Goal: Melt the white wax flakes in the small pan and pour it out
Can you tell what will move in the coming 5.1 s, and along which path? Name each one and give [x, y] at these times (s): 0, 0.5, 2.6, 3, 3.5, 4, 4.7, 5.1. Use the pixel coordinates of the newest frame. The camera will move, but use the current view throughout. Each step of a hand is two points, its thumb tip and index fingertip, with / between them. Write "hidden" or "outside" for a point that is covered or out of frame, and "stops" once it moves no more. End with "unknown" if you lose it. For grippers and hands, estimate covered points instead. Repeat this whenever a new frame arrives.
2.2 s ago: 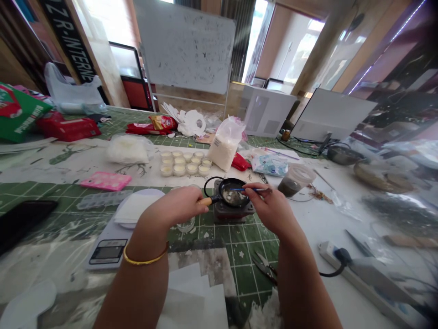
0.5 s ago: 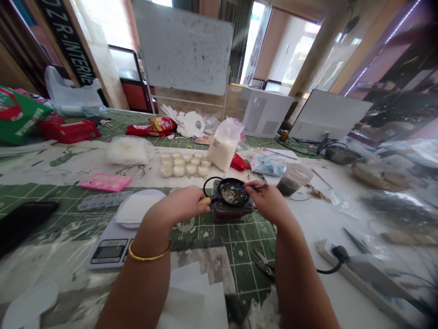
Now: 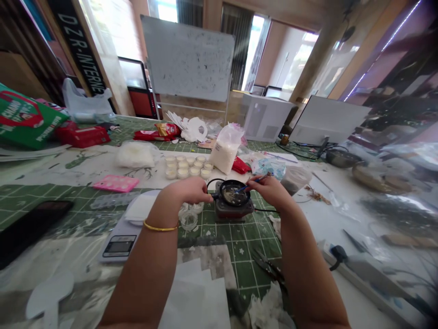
thin blue stirring spoon: [256, 182] [259, 191] [256, 210] [253, 206] [273, 199] [275, 197] [275, 199] [261, 226]
left hand: [215, 198]/[205, 200] [209, 146]/[207, 154] [209, 191]/[206, 203] [217, 199]/[211, 202] stops
right hand: [250, 180]/[247, 185] [253, 189]/[249, 189] [258, 206]/[255, 205] [249, 207]/[246, 202] [263, 198]/[258, 199] [273, 194]/[267, 199] [277, 191]/[271, 200] [269, 243]/[256, 233]

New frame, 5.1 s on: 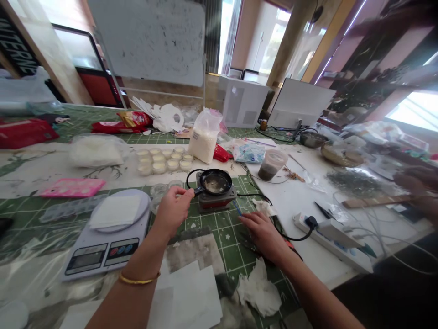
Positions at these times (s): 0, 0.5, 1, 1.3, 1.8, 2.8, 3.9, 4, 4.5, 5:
small black pan with wooden handle: [215, 183] [216, 181] [215, 182] [215, 182] [215, 181] [215, 183] [196, 179] [188, 179] [161, 186] [151, 187]
thin blue stirring spoon: [240, 213] [237, 223] [237, 223] [237, 223] [237, 223] [237, 223] [237, 223] [237, 223] [229, 247] [162, 236]
small red electric hot plate: [216, 198] [216, 198] [216, 198] [216, 198] [216, 198] [216, 198] [232, 181] stops
left hand: [195, 189]/[188, 196] [196, 189]/[189, 195] [196, 189]/[189, 195] [196, 189]/[189, 196] [196, 190]/[191, 200] [193, 185]/[188, 194] [169, 186]/[165, 195] [158, 187]/[154, 197] [122, 203]/[119, 216] [116, 209]/[112, 219]
right hand: [252, 226]/[240, 218] [308, 220]/[308, 223] [308, 221]/[306, 221] [306, 216]/[310, 217] [234, 237]/[229, 226] [212, 223]/[198, 207] [230, 212]/[225, 206] [237, 220]/[235, 223] [241, 227]/[241, 233] [197, 220]/[194, 221]

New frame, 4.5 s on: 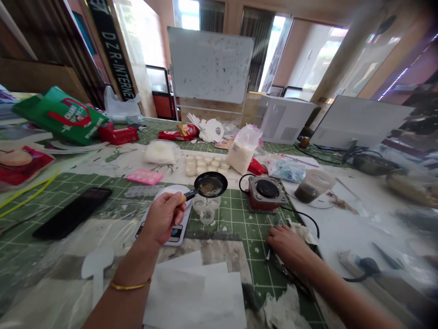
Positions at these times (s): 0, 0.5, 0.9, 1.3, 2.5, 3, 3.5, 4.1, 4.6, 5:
small black pan with wooden handle: [210, 186] [202, 185] [196, 181] [205, 188] [218, 193] [218, 193] [219, 191] [223, 192] [226, 195] [228, 197]
thin blue stirring spoon: [269, 250] [225, 220] [204, 218] [221, 208] [261, 211] [261, 212] [262, 214] [262, 215] [259, 216] [254, 225]
small clear glass cup: [207, 216] [207, 216] [206, 214] [223, 202] [226, 207] stops
left hand: [184, 193]/[179, 202] [179, 196]/[174, 203] [174, 194]/[169, 201] [184, 198]/[180, 204] [200, 202]/[196, 208] [201, 203]/[197, 207] [204, 205]/[200, 207] [209, 214]/[207, 211] [210, 218]/[209, 213] [212, 217]/[209, 208]
right hand: [273, 243]/[272, 249] [232, 222]/[229, 223] [208, 221]/[211, 222] [225, 210]/[226, 209] [263, 218]/[260, 214] [263, 218]/[260, 214] [262, 219]/[259, 215] [260, 220]/[257, 215] [259, 222]/[255, 214] [272, 247]/[251, 234]

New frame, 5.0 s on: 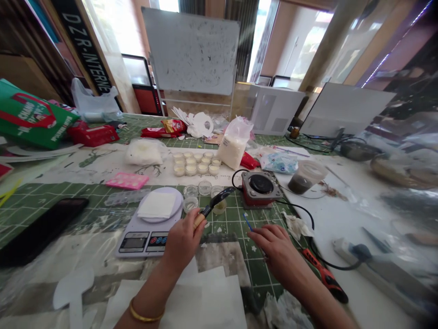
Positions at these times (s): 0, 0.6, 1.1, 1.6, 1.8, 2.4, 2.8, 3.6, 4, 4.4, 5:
thin blue stirring spoon: [249, 226] [250, 245] stops
large crumpled white tissue: [284, 313] [284, 313] [284, 313] [284, 313] [284, 313] [282, 316] [282, 315] [280, 314] [279, 315] [278, 314] [285, 250]
small crumpled stained tissue: [298, 227] [298, 227] [293, 226] [292, 224] [294, 219] [289, 219] stops
left hand: [203, 222]/[200, 211] [202, 221]/[200, 209] [202, 222]/[199, 214] [202, 221]/[198, 217] [202, 221]/[197, 218] [202, 221]/[197, 219] [202, 221]/[197, 220] [202, 222]/[198, 219] [202, 222]/[197, 219] [201, 221]/[196, 218] [205, 221]/[208, 234]
right hand: [269, 246]/[247, 235] [300, 226]/[294, 218] [303, 226]/[301, 225] [303, 225]/[300, 226] [302, 221]/[300, 214] outside/[285, 319] outside/[285, 322] outside/[285, 324] outside/[287, 325] [291, 318]/[285, 325] [292, 250]/[294, 252]

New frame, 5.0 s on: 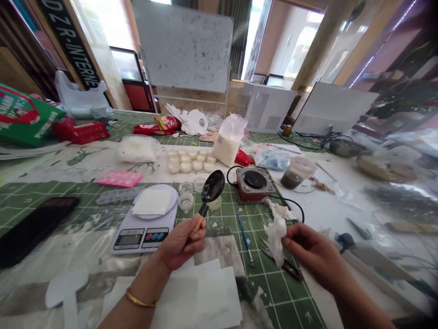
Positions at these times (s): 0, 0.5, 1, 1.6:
small black pan with wooden handle: [212, 187] [217, 213] [218, 210] [212, 197]
large crumpled white tissue: [276, 238] [218, 202] [216, 204] [224, 209]
left hand: [201, 215]/[204, 228] [216, 234]/[207, 250] [220, 241]/[204, 254] [215, 251]/[202, 260]
right hand: [283, 240]/[285, 241] [226, 208]/[216, 195] [220, 215]/[210, 203] [227, 210]/[220, 205]

